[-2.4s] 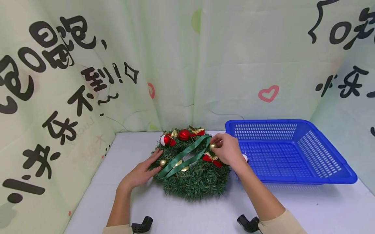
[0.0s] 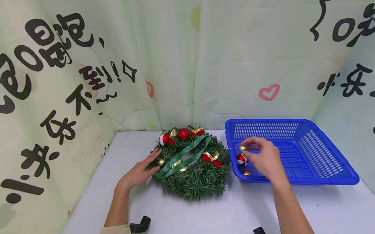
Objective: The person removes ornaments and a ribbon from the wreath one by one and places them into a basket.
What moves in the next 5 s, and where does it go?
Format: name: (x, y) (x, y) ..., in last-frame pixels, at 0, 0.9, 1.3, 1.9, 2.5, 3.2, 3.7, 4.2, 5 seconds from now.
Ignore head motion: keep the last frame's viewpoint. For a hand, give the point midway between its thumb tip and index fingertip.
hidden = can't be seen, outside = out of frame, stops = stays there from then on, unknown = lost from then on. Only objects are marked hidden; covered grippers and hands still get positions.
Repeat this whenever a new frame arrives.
small gold ball ornament: (242, 149) (248, 154) (248, 157) (249, 160) (249, 165) stops
right hand: (245, 147) (250, 154) (250, 157) (251, 160) (252, 164) stops

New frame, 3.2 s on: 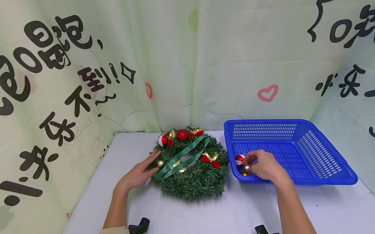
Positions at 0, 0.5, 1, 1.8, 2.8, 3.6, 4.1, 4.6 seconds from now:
right hand: (250, 167) (250, 167) (250, 168) (249, 166) (248, 164) (244, 150) (244, 141) (239, 139)

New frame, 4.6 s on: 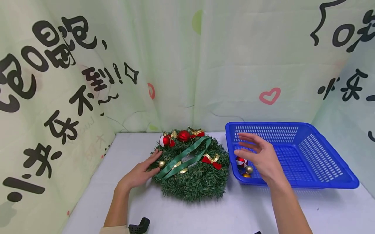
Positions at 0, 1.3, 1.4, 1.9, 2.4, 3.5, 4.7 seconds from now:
right hand: (240, 141) (199, 151) (195, 151) (176, 156) (170, 158) (169, 158) (166, 160)

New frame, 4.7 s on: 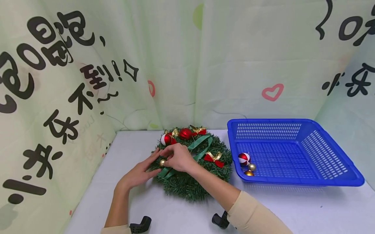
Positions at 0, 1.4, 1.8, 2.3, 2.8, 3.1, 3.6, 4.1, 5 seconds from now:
small gold ball ornament: (163, 162) (163, 161) (163, 159) (165, 158) (171, 154) (175, 155) (181, 155) (188, 154) (204, 150)
right hand: (167, 159) (167, 160) (167, 158) (169, 157) (174, 154) (178, 155) (186, 154) (192, 154) (208, 151)

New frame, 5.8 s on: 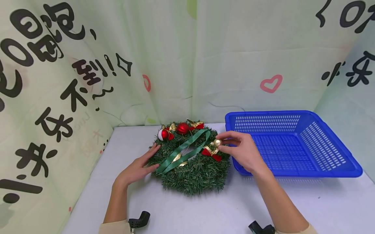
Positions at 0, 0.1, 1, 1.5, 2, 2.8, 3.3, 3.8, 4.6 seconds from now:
small gold ball ornament: (217, 142) (219, 142) (236, 138) (244, 137) (243, 142) (243, 147) (242, 150) (242, 159) (242, 159)
right hand: (222, 143) (223, 143) (239, 137) (247, 137) (246, 141) (245, 146) (245, 149) stops

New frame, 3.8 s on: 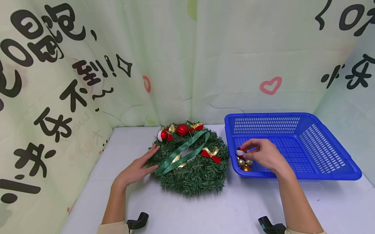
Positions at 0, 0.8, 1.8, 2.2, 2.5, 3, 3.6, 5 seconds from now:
right hand: (244, 152) (244, 153) (246, 144) (248, 138) (248, 135) (241, 133) (226, 129) (197, 121)

